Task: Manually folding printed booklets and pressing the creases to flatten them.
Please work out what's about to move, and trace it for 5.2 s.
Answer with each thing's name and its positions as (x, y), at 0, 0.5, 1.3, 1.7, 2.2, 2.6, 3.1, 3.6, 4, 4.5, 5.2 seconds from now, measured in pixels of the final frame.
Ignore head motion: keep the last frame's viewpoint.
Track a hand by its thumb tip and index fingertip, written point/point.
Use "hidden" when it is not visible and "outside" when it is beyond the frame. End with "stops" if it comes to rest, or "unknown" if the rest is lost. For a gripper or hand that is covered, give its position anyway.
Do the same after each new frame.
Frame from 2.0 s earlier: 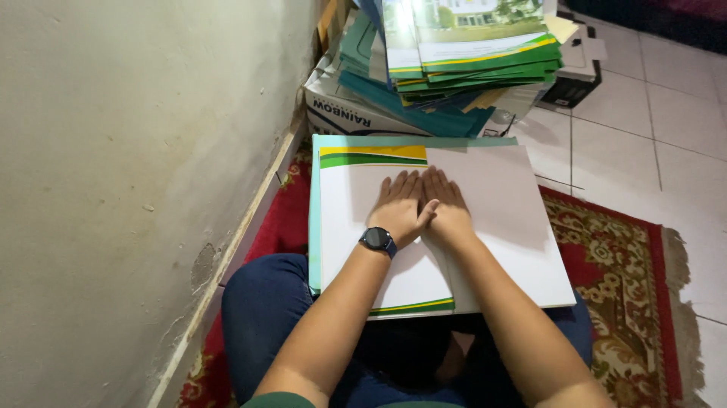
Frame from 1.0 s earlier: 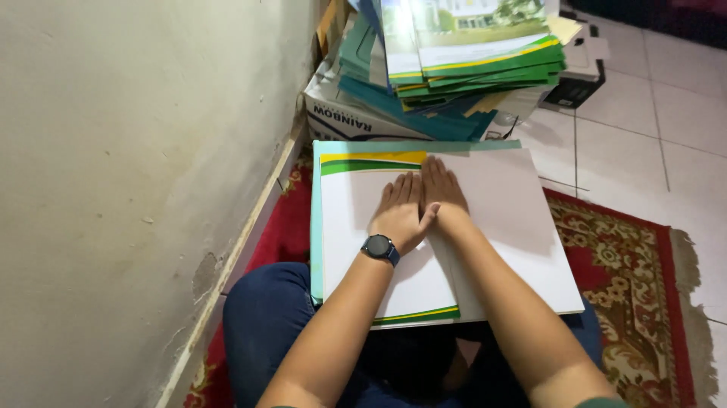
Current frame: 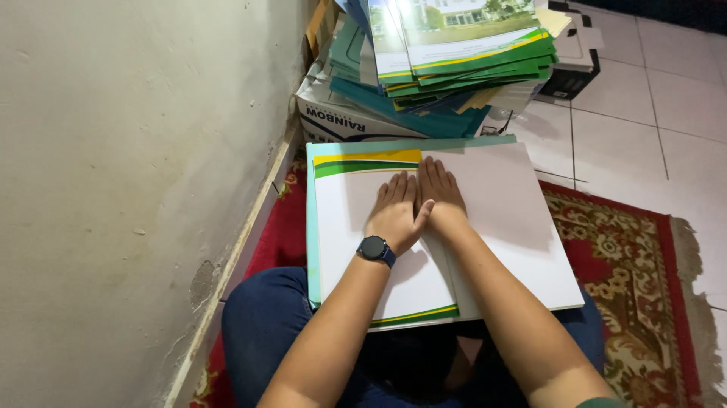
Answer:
left hand: (434, 204)/(412, 179) (432, 204)/(412, 178) (426, 208)/(423, 182) (434, 164)/(425, 142) (428, 204)/(423, 175) (421, 202)/(412, 173) (429, 204)/(423, 176) (432, 161)/(425, 138) (433, 208)/(427, 177) (422, 196)/(410, 167) (428, 199)/(415, 171)
right hand: (416, 193)/(422, 162) (423, 236)/(429, 205) (427, 251)/(434, 219) (432, 260)/(438, 227) (428, 238)/(433, 207) (416, 179)/(422, 151) (431, 241)/(434, 208) (441, 273)/(447, 238) (439, 258)/(441, 226) (416, 171)/(417, 144) (461, 260)/(461, 241)

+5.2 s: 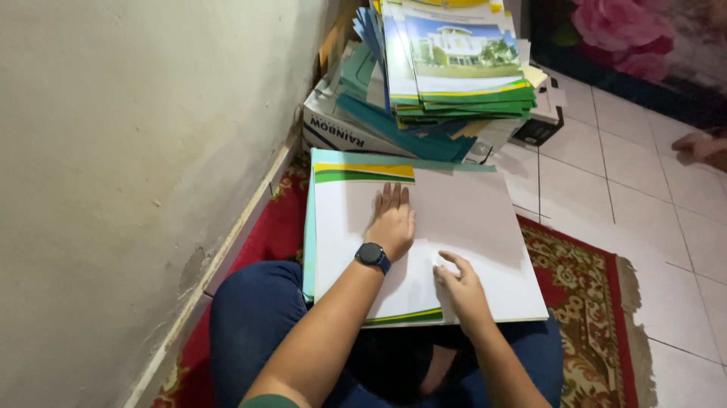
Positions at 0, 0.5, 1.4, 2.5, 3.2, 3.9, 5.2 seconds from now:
green and yellow printed booklet: (373, 241) (430, 234) (480, 241) (470, 68) (463, 88) stops
left hand: (412, 214)/(401, 188) (436, 222)/(438, 219) (454, 262)/(453, 268) (427, 225)/(429, 221) (465, 262)/(465, 226) (474, 254)/(483, 227) (411, 217)/(416, 227)
right hand: (440, 271)/(439, 255) (485, 259)/(481, 262) (516, 332)/(531, 314) (490, 78)/(473, 89) (512, 263)/(476, 229) (487, 268)/(480, 236) (506, 296)/(505, 258)

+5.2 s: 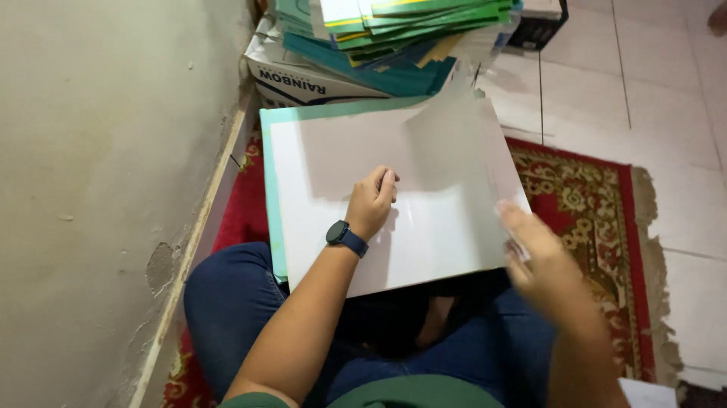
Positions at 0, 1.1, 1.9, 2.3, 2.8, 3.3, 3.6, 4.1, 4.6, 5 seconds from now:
green and yellow printed booklet: (398, 193) (342, 207) (333, 206) (338, 201) (332, 210) (333, 201) stops
left hand: (390, 174)/(398, 184) (390, 167)/(391, 143) (389, 158)/(376, 130) (395, 152)/(372, 124) (397, 155)/(376, 125) (388, 150)/(369, 128) (389, 150)/(371, 127) (387, 152)/(367, 126) (383, 149)/(371, 128) (401, 169)/(388, 135)
right hand: (503, 253)/(499, 210) (399, 241)/(405, 206) (394, 224)/(401, 190) (382, 149)/(380, 115) unknown

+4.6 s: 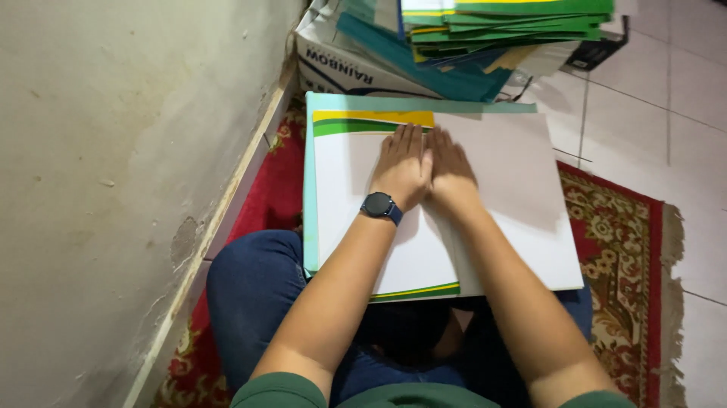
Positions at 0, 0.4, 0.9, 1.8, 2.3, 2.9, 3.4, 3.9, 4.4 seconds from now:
green and yellow printed booklet: (379, 202) (374, 198) (371, 211) (377, 207) (370, 203) (377, 199) (375, 202) (371, 184) (376, 206)
left hand: (430, 153)/(418, 128) (443, 175)/(434, 138) (436, 147)/(428, 119) (426, 144)/(413, 119) (435, 145)/(433, 121) (431, 158)/(415, 128) (422, 151)/(406, 125) (437, 153)/(438, 124) (448, 152)/(441, 121)
right hand: (419, 170)/(427, 131) (432, 247)/(442, 212) (430, 263)/(438, 226) (419, 151)/(432, 118) (431, 259)/(441, 223) (427, 217)/(437, 184) (416, 146)/(427, 117) (428, 229)/(438, 192) (431, 240)/(438, 205)

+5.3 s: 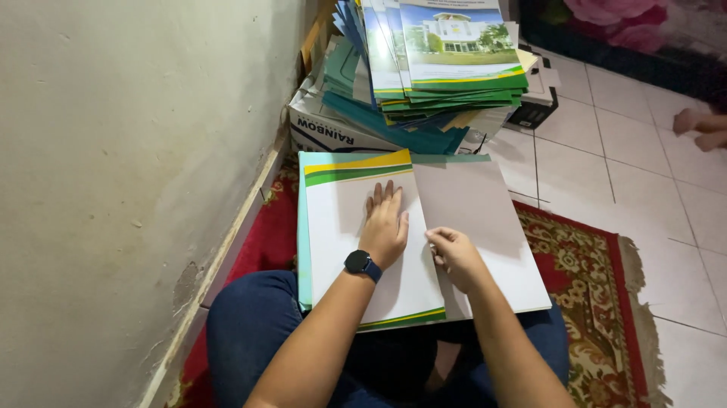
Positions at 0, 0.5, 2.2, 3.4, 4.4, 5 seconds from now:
green and yellow printed booklet: (369, 238) (490, 197) (601, 67) (462, 72) stops
green and yellow printed booklet: (483, 221) (483, 221) (483, 221) (483, 221) (418, 231) (425, 234)
left hand: (405, 216)/(401, 188) (452, 244)/(456, 219) (436, 267)/(433, 270) (387, 211)/(421, 203) (439, 241)/(441, 217) (419, 242)/(417, 214)
right hand: (428, 233)/(426, 234) (519, 247)/(523, 250) (645, 85)/(630, 62) (419, 276)/(423, 231) (514, 262)/(535, 244) (520, 280)/(519, 260)

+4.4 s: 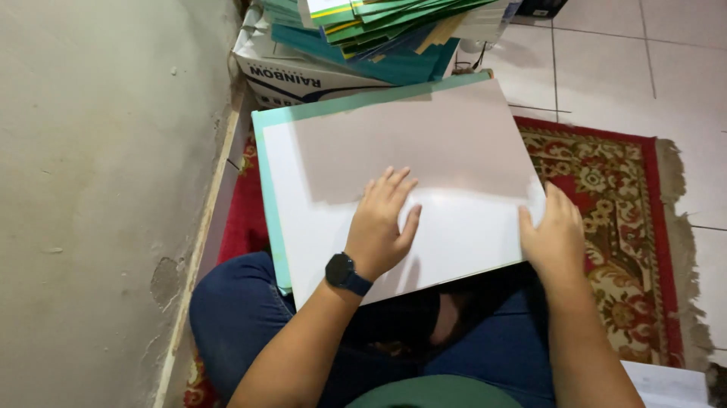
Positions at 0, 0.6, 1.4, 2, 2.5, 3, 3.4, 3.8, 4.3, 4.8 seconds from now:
green and yellow printed booklet: (398, 190) (406, 200) (346, 213) (341, 203) (338, 208) (342, 201) (339, 203) (338, 199) (333, 205) (336, 198)
left hand: (415, 207)/(416, 177) (401, 203)/(395, 171) (350, 180)/(340, 148) (393, 168)/(386, 138) (391, 163)/(386, 135) (394, 156)/(378, 129) (392, 156)/(382, 131) (393, 156)/(380, 125) (390, 153)/(377, 124) (386, 151)/(374, 126)
right hand: (517, 209)/(543, 185) (517, 241)/(515, 218) (408, 242)/(414, 204) (395, 200)/(398, 165) (405, 230)/(409, 193) (383, 135)/(381, 103) (393, 190)/(395, 156) (392, 183)/(394, 149) (396, 214)/(399, 177) (383, 143)/(382, 112)

